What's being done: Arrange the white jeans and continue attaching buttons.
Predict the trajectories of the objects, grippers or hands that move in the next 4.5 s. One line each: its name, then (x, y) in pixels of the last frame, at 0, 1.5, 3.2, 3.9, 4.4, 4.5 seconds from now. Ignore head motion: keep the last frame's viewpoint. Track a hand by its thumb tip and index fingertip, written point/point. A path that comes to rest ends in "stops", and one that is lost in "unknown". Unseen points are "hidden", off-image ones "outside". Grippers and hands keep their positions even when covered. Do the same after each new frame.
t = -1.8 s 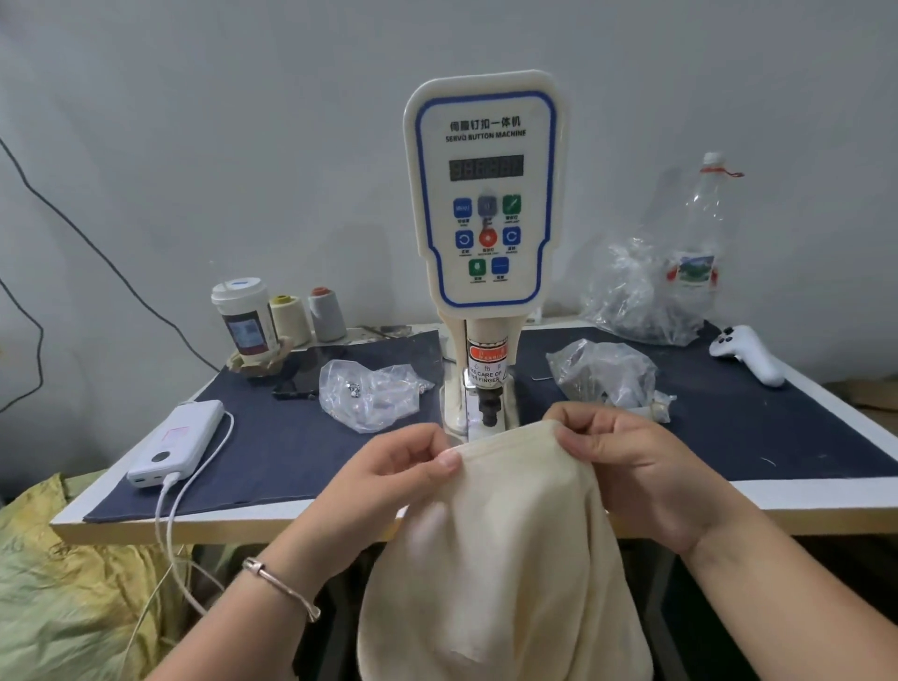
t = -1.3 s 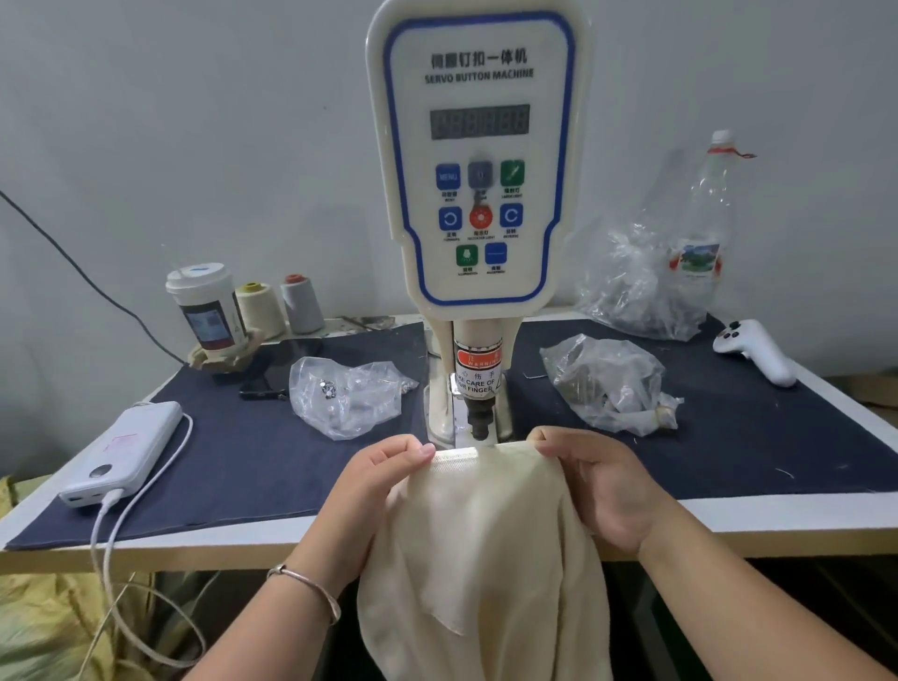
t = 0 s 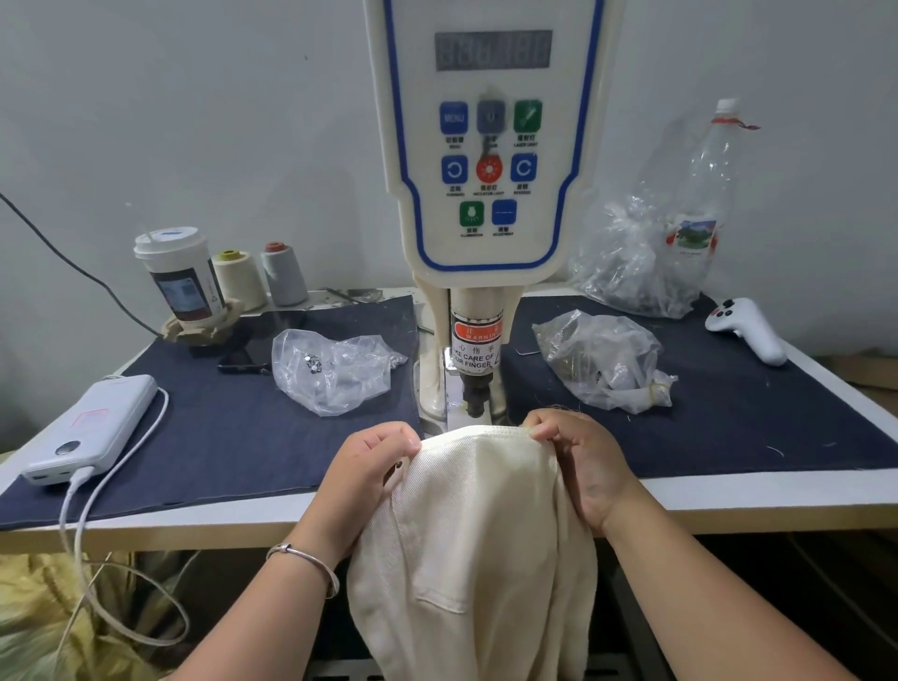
white jeans: (474, 555) (476, 607) outside hidden outside (384, 670)
left hand: (418, 446)/(410, 464) (392, 476)/(373, 510) outside unknown
right hand: (529, 436)/(546, 448) (567, 486)/(585, 512) outside unknown

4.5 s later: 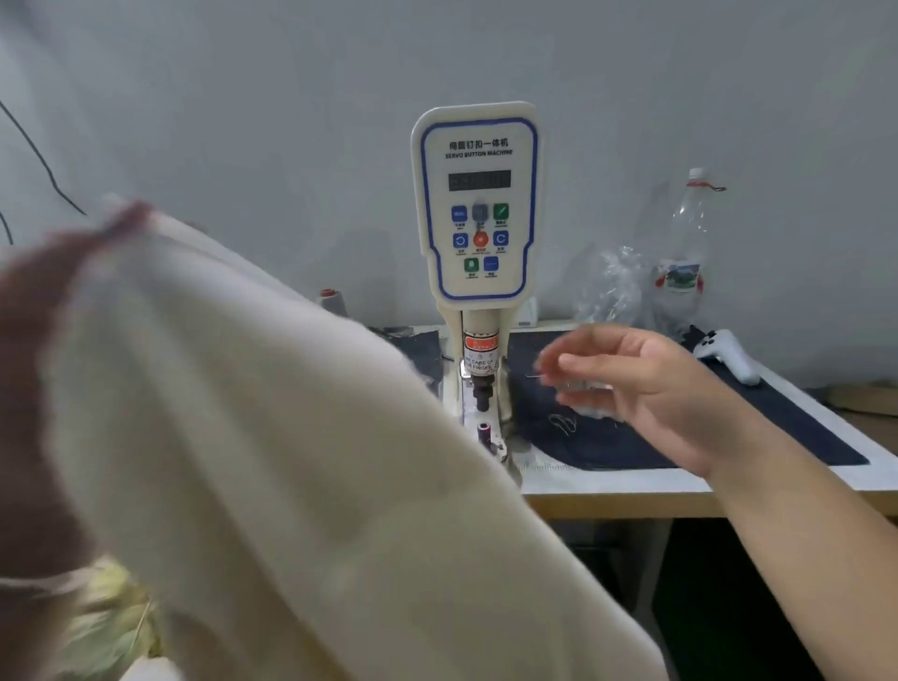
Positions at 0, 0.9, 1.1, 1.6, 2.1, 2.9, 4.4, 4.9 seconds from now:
white jeans: (416, 531) (395, 497) (402, 500) (398, 489) (398, 483) (398, 504) stops
small metal button cap: hidden hidden hidden hidden hidden (534, 393) (486, 408) hidden
right hand: (553, 366)/(544, 364) (579, 391)/(586, 403) (579, 389)/(587, 400) (590, 384)/(590, 393) (593, 383)/(591, 385) (538, 396)/(536, 388) (494, 422)/(495, 400) (492, 447)/(487, 431)

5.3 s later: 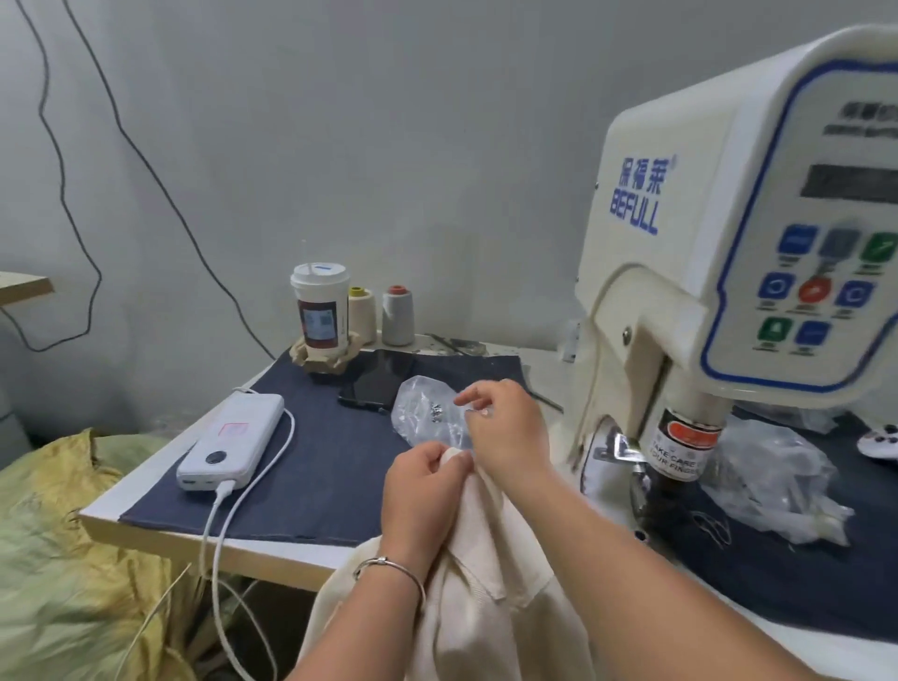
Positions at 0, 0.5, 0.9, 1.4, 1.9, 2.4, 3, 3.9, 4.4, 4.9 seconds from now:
white jeans: (477, 597) (466, 582) (466, 592) (470, 595) (473, 610) (495, 637) (496, 641) (507, 664) (504, 658) (501, 656)
small metal button rivet: hidden hidden hidden hidden (435, 384) (636, 574) (667, 518) (783, 651) (762, 629) (653, 523)
left hand: (462, 455)/(438, 483) (450, 452)/(436, 480) (450, 452)/(434, 479) (449, 453)/(436, 480) (453, 449)/(446, 480) (462, 461)/(441, 485) (457, 458)/(437, 489) (464, 456)/(471, 469) (466, 459)/(457, 482) (465, 459)/(444, 489)
right hand: (476, 411)/(450, 403) (451, 413)/(447, 404) (450, 409)/(437, 416) (454, 408)/(440, 419) (439, 373)/(438, 382) (635, 576)/(637, 582) (675, 521)/(679, 533) (777, 667)/(782, 650) (752, 630)/(766, 642) (644, 523)/(659, 525)

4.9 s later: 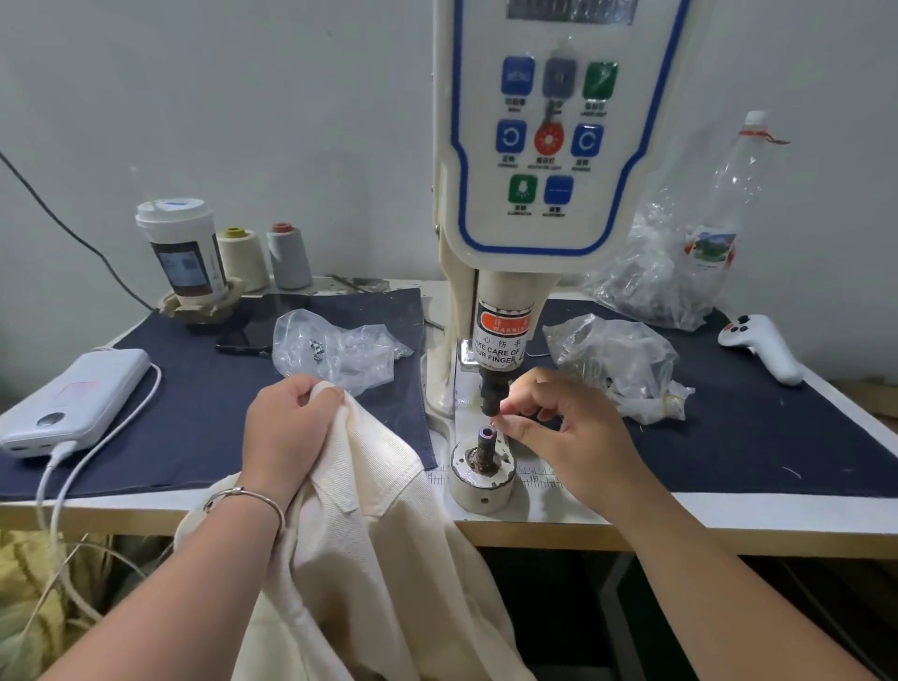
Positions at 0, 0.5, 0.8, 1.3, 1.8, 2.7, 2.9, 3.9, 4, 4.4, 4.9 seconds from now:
white jeans: (372, 562) (382, 567) (371, 562) (394, 665) (560, 665) (498, 554) (501, 557) (497, 545) (495, 540) (504, 568) outside
small metal button rivet: (495, 418) (488, 424) (486, 434) hidden hidden hidden hidden hidden hidden hidden hidden
left hand: (331, 386)/(310, 418) (328, 386)/(313, 418) (336, 388)/(317, 420) (428, 478)/(465, 481) (479, 492)/(450, 523) (451, 438)/(438, 454) (455, 439)/(434, 457) (448, 440)/(435, 461) (447, 442)/(436, 459) (454, 451)/(434, 468) outside/(467, 571)
right hand: (490, 421)/(499, 419) (487, 426)/(495, 423) (511, 424)/(510, 426) (455, 461)/(413, 411) (631, 472)/(630, 482) (542, 436)/(562, 450) (548, 441)/(559, 452) (547, 444)/(566, 457) (546, 446)/(564, 457) (550, 447)/(583, 461) (591, 463)/(615, 515)

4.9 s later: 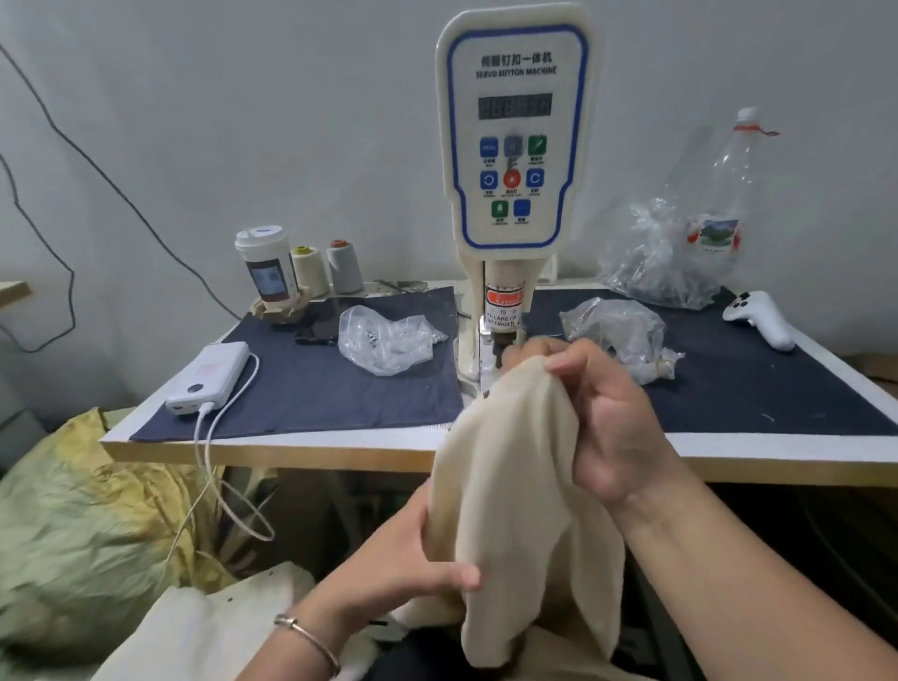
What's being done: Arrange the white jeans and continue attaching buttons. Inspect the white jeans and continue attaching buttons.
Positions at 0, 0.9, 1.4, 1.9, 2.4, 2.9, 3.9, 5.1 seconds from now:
white jeans: (519, 527) (280, 424) outside outside outside outside outside hidden
left hand: (496, 580)/(484, 470) (139, 467)/(81, 164) (196, 569)/(196, 532) unknown

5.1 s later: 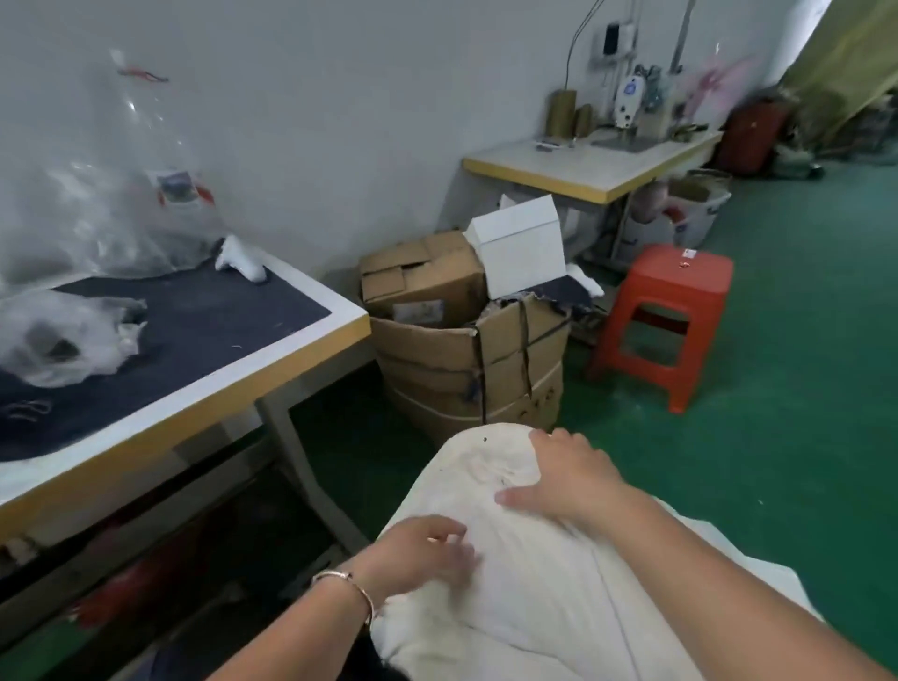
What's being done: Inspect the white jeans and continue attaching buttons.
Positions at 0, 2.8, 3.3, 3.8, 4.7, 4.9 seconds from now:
white jeans: (526, 576) hidden hidden outside outside outside

